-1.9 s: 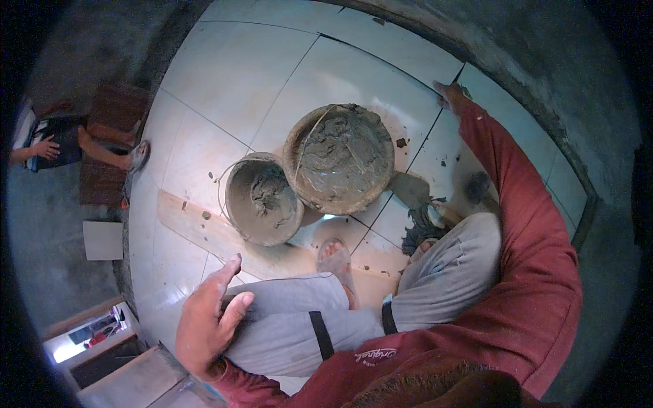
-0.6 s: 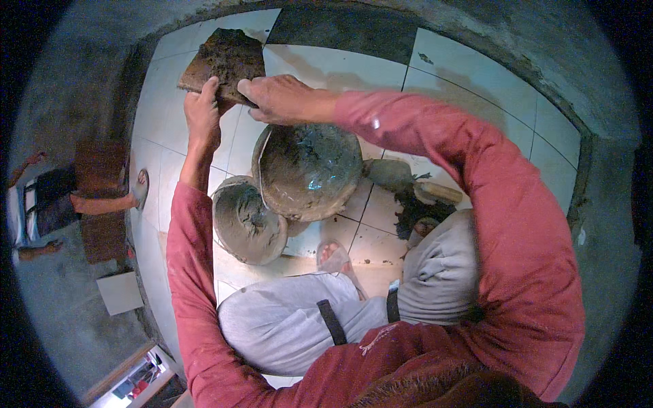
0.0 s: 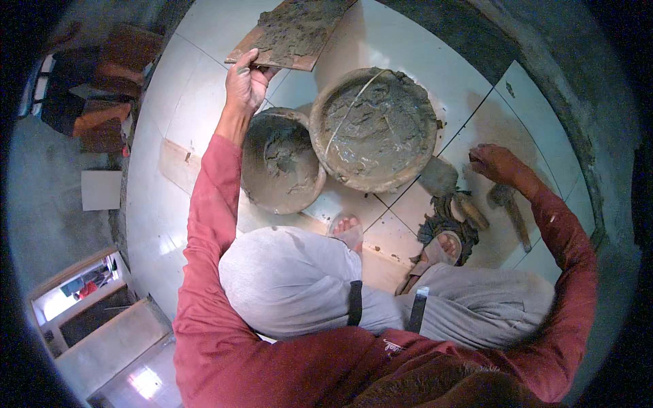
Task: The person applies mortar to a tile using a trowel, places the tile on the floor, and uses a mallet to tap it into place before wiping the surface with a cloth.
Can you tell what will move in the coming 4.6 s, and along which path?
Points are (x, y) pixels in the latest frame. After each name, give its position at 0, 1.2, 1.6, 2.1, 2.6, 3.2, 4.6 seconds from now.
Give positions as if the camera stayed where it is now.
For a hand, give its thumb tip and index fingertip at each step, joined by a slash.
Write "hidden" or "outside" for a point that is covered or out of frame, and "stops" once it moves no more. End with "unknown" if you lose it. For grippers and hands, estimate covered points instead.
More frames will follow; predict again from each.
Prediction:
white cut floor tile with mortar-coated back: (294, 29) (288, 64) (273, 75) (273, 83) (288, 60) (288, 57) (278, 62)
trowel with wooden handle: (449, 191) (495, 135) (396, 58) (393, 125) (402, 140) (522, 62) (491, 68)
left hand: (255, 48)/(260, 43) (236, 112)/(241, 103) (234, 111)/(238, 101) (238, 109)/(242, 101) (234, 114)/(242, 105) (225, 117)/(234, 108) (217, 120)/(228, 112)
right hand: (476, 165)/(478, 156) (499, 158)/(504, 152) (433, 85)/(437, 66) (429, 136)/(431, 126) (430, 161)/(431, 148) (517, 76)/(520, 64) (502, 86)/(508, 82)

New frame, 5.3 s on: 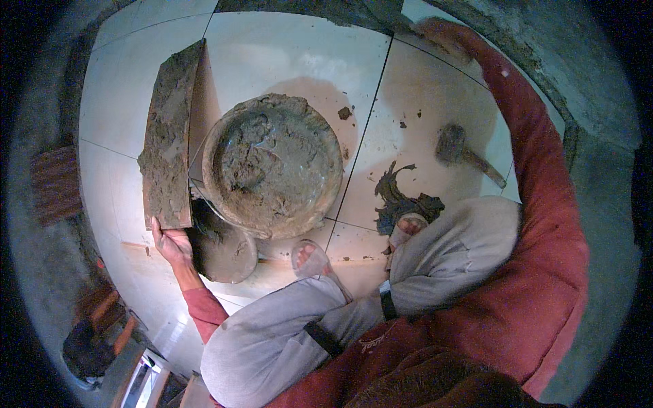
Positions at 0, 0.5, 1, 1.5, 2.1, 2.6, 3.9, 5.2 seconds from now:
white cut floor tile with mortar-coated back: (169, 131) (173, 126) (167, 138) (173, 129) (172, 135) (173, 152) (170, 136) (151, 138)
trowel with wooden handle: (403, 26) (404, 26) (412, 28) (349, 35) (391, 16) outside (306, 97) (310, 125)
left hand: (152, 218)/(156, 205) (153, 215)/(157, 200) (152, 218)/(156, 203) (154, 214)/(159, 197) (155, 212)/(157, 196) (156, 215)/(157, 199) (154, 215)/(157, 198) (124, 206)/(127, 192)
right hand: (414, 30)/(422, 37) (425, 41)/(428, 30) (420, 21)/(421, 30) (335, 12)/(336, 24) (396, 39)/(401, 38) (377, 17)/outside (337, 97)/(345, 87) (362, 122)/(362, 100)

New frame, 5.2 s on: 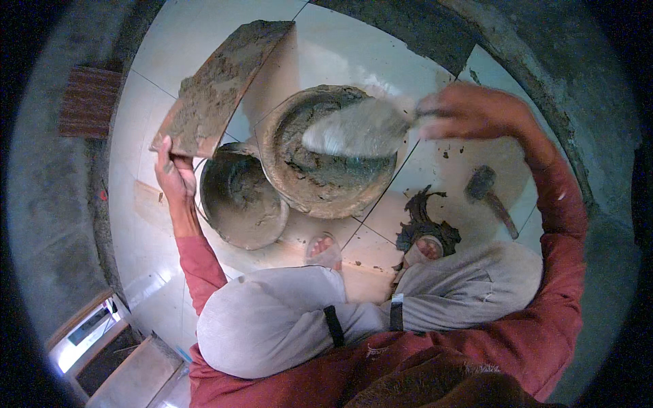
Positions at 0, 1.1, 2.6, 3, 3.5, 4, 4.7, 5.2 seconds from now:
white cut floor tile with mortar-coated back: (219, 87) (401, 15) (414, 18) (425, 17) (428, 27) (437, 18) stops
trowel with wooden handle: (375, 126) (429, 143) stops
rubber mallet: (490, 197) (490, 197) (490, 197) (490, 197) (490, 197) (490, 197) (500, 152) (480, 51)
left hand: (168, 138)/(174, 127) (300, 34)/(294, 34) (401, 45)/(388, 36) (425, 43)/(399, 27) (421, 50)/(394, 35) stops
right hand: (426, 135)/(427, 119) (453, 42)/(459, 33) (462, 55)/(461, 56) (457, 55)/(463, 56) (455, 60)/(462, 58) (466, 67)/(472, 67) (494, 190)/(503, 182) (473, 81)/(481, 77)

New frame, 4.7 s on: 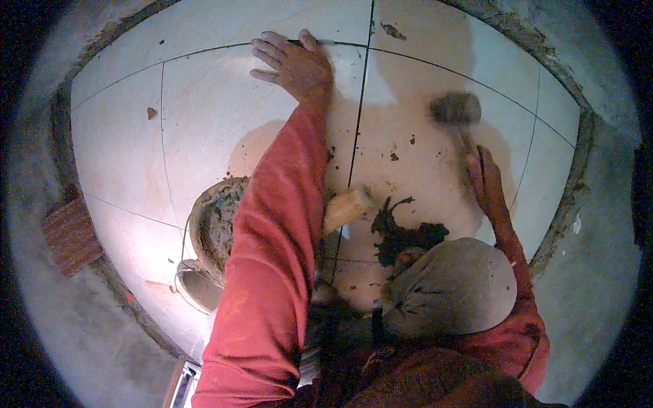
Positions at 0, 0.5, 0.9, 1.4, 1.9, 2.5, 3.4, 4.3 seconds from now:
rubber mallet: (461, 124) (371, 9) (358, 18) (382, 22) (365, 19) (376, 23) (326, 5) outside
right hand: (470, 160)/(479, 142) (389, 43)/(398, 29) (381, 49)/(390, 32) (388, 48)/(399, 35) (395, 55)/(403, 37) (403, 59)/(410, 39) (369, 43)/(373, 30) (284, 14)/outside

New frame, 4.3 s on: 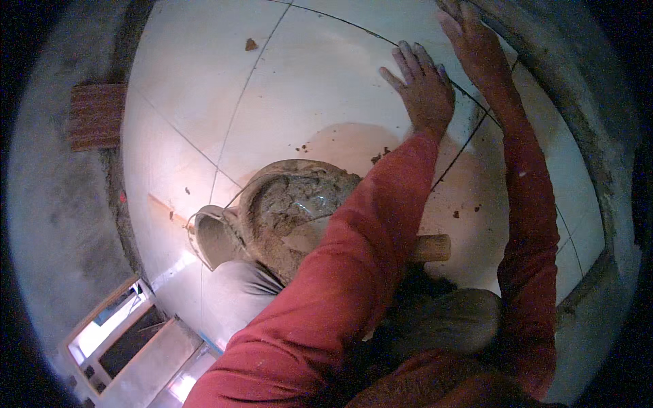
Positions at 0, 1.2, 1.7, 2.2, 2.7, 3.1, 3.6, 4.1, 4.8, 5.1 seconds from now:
rubber mallet: (446, 6) (509, 95) (522, 107) (525, 93) (507, 99) (504, 96) (532, 96) (543, 62) outside (427, 6)
left hand: (444, 69)/(420, 46) (457, 71)/(442, 45) (453, 69)/(437, 43) (451, 69)/(436, 43) (457, 69)/(441, 43) (453, 71)/(438, 45) (450, 72)/(434, 46) stops
right hand: (441, 31)/(447, 15) (508, 143)/(518, 141) (509, 148)/(523, 141) (517, 131)/(529, 132) (505, 153)/(513, 148) (506, 148)/(515, 143) (525, 135)/(534, 136) (527, 91)/(532, 79) (422, 19)/(428, 8) (443, 34)/(444, 22)

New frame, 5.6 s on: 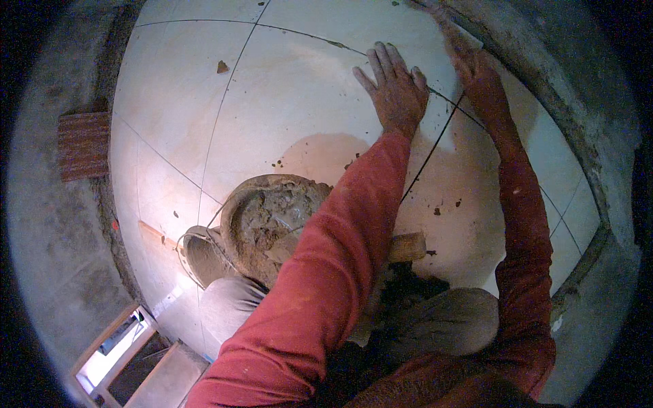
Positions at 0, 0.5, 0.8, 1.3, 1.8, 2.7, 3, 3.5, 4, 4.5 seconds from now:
rubber mallet: (441, 17) (476, 50) (465, 58) (500, 79) (516, 89) (541, 105) (541, 121) (509, 83) (468, 48) (462, 57)
left hand: (410, 73)/(382, 50) (405, 75)/(377, 53) (404, 74)/(378, 52) (403, 73)/(381, 51) (411, 71)/(388, 49) (400, 72)/(376, 50) (406, 75)/(383, 52) (401, 74)/(378, 53) stops
right hand: (456, 68)/(455, 50) (480, 97)/(476, 73) (484, 113)/(487, 95) (496, 102)/(499, 97) (488, 38)/(504, 26) (479, 48)/(482, 43) (480, 56)/(476, 43) (487, 40)/(490, 32) (471, 40)/(472, 22) (472, 44)/(474, 42)

